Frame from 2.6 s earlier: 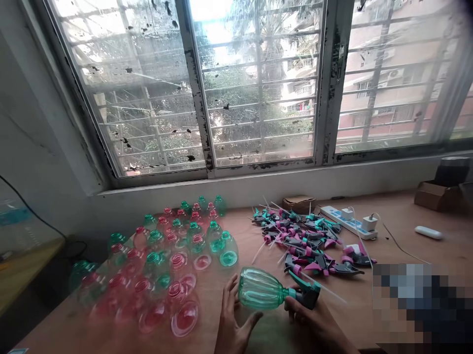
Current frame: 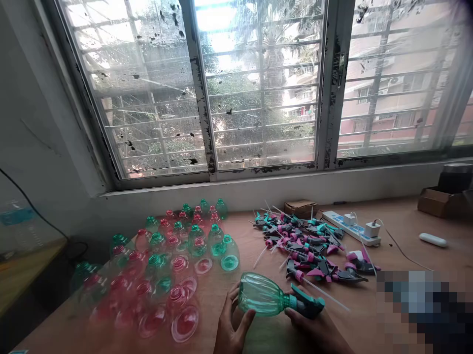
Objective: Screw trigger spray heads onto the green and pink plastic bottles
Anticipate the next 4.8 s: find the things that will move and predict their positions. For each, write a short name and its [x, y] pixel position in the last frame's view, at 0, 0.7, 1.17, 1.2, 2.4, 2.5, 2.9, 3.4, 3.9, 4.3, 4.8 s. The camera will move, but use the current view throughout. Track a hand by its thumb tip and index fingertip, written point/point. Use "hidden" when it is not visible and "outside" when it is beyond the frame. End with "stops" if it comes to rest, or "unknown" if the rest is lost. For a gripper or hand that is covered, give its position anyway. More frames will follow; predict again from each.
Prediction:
left hand: [250, 308]/[244, 285] [252, 312]/[244, 287] [253, 314]/[244, 286] [253, 314]/[244, 286] [251, 310]/[240, 285] [250, 309]/[242, 285] [251, 310]/[242, 285] [251, 311]/[243, 285] [251, 310]/[242, 285] [257, 317]/[241, 285] [253, 313]/[243, 287]
right hand: [289, 307]/[289, 293] [289, 302]/[289, 300] [287, 307]/[285, 301] [288, 305]/[286, 302] [286, 311]/[286, 299] [286, 310]/[286, 297] [285, 311]/[287, 302] [286, 311]/[286, 300] [285, 311]/[286, 304] [288, 306]/[288, 298] [289, 305]/[288, 299]

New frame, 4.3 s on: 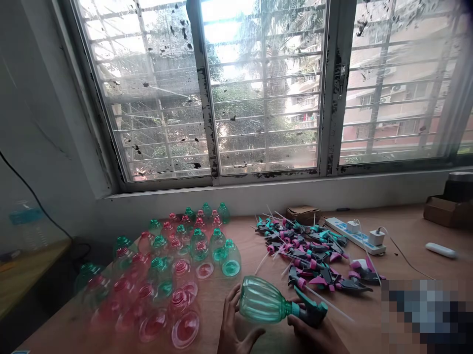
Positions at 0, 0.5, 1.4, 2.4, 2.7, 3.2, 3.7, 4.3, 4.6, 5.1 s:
left hand: [259, 324]/[243, 290] [254, 320]/[245, 293] [253, 316]/[243, 290] [255, 317]/[245, 291] [251, 314]/[247, 296] [251, 314]/[246, 293] [251, 312]/[246, 292] [252, 314]/[246, 292] stops

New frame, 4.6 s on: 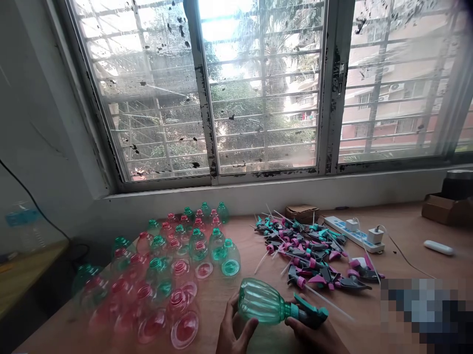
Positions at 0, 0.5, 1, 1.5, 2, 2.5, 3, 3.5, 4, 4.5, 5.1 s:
green plastic bottle: [261, 302] [262, 301] [262, 300] [263, 302] [264, 302] [262, 301] [264, 302] [263, 303] [262, 301] [259, 312] [265, 286]
teal and grey trigger spray head: [310, 314] [309, 311] [310, 310] [310, 312] [312, 310] [309, 309] [310, 307] [311, 311] [307, 315] [304, 315] [285, 251]
left hand: [254, 317]/[248, 292] [252, 315]/[246, 291] [254, 318]/[247, 290] [252, 318]/[246, 296] [253, 317]/[247, 297] [255, 320]/[248, 296] [255, 319]/[248, 297] [252, 317]/[249, 297] [240, 310]/[242, 288] [239, 308]/[240, 288] [244, 310]/[245, 287]
right hand: [289, 315]/[290, 306] [289, 315]/[287, 307] [288, 313]/[287, 306] [287, 316]/[286, 306] [289, 311]/[289, 306] [288, 312]/[287, 307] [292, 311]/[292, 308] [291, 315]/[290, 308] [288, 319]/[285, 306] [287, 326]/[281, 314] [281, 260]/[287, 270]

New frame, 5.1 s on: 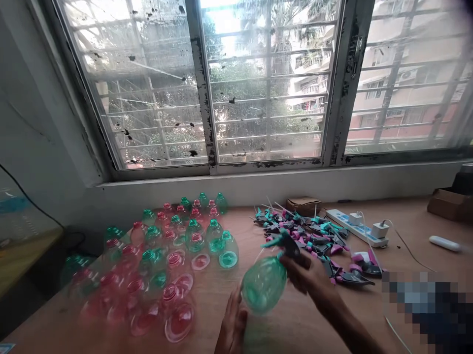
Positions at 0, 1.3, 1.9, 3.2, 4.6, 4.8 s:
green plastic bottle: [264, 283] [244, 202] stops
teal and grey trigger spray head: [287, 247] [242, 187] stops
green plastic bottle: [228, 252] [228, 252] [232, 249] [243, 288] [243, 284] [245, 283]
teal and grey trigger spray head: hidden hidden hidden [359, 233] hidden [336, 264]
left hand: [241, 307]/[242, 282] [261, 328]/[253, 294] [241, 238]/[241, 225] [254, 301]/[234, 272] [245, 294]/[233, 264] [245, 296]/[235, 266]
right hand: [282, 256]/[288, 266] [258, 197]/[263, 192] [353, 252]/[345, 249] [347, 230]/[346, 227] unknown

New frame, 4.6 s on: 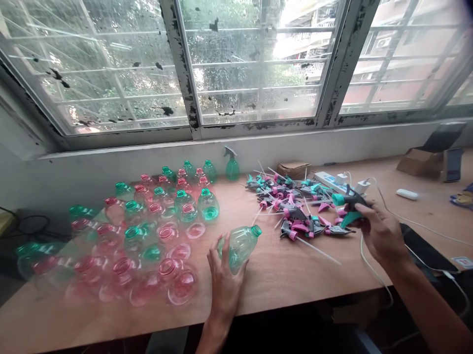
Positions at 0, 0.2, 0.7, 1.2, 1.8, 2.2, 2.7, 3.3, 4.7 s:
green plastic bottle: [239, 247] [241, 246] [256, 251] [259, 258] [262, 247] [262, 247] [260, 253] stops
teal and grey trigger spray head: hidden [331, 221] [295, 254] [299, 266] [306, 271] [306, 270] [305, 273] [303, 268] [306, 269]
left hand: [243, 256]/[229, 232] [243, 257]/[232, 233] [252, 265]/[257, 241] [252, 258]/[239, 236] [260, 266]/[251, 245] [260, 268]/[250, 244] [255, 275]/[248, 251] [259, 274]/[246, 252] [258, 272]/[247, 253]

